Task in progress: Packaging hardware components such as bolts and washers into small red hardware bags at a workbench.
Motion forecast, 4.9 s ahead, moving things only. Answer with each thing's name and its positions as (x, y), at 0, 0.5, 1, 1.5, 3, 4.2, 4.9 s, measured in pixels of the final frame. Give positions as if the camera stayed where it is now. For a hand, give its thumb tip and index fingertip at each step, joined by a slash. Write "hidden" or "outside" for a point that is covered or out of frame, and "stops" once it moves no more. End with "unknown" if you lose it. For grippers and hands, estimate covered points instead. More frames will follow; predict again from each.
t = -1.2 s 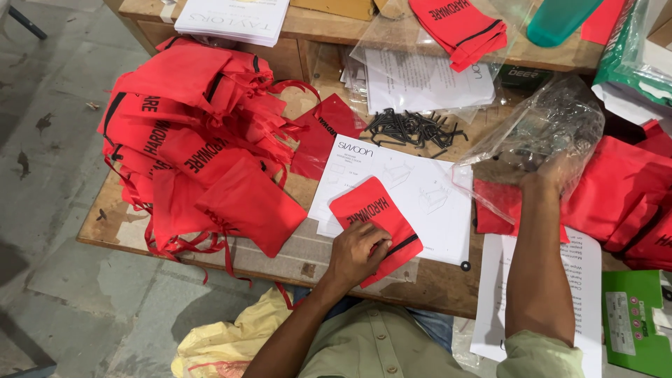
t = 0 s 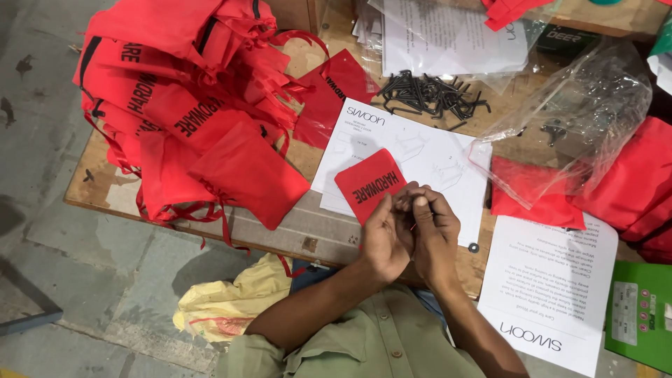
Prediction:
handful of black bolts: (411, 218) (422, 207) (434, 207) (431, 212) (427, 213) (391, 215) (451, 247)
left hand: (384, 195)/(411, 191) (375, 193)/(405, 184) (379, 202)/(396, 180) (361, 194)/(394, 178) (359, 198)/(395, 185) (373, 197)/(403, 184) (407, 227)/(406, 201)
right hand: (421, 200)/(411, 197) (444, 197)/(430, 191) (453, 198)/(436, 190) (446, 202)/(430, 192) (488, 196)/(421, 186) (465, 217)/(425, 191) (465, 231)/(441, 224)

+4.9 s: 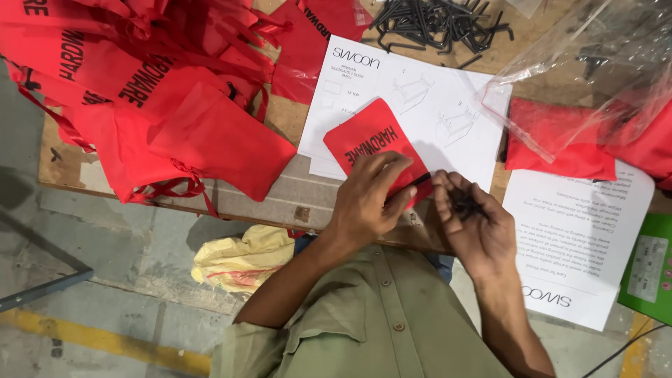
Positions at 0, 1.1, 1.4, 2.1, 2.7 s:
red zippered HARDWARE pouch: (376, 152) (425, 166) (421, 167) (413, 172) (397, 166)
left hand: (411, 189)/(409, 159) (428, 180)/(426, 174) (416, 177)/(416, 169) (442, 196)/(446, 181) (430, 189)/(428, 181)
right hand: (480, 185)/(453, 177) (490, 168)/(426, 167) (458, 193)/(422, 174) outside outside

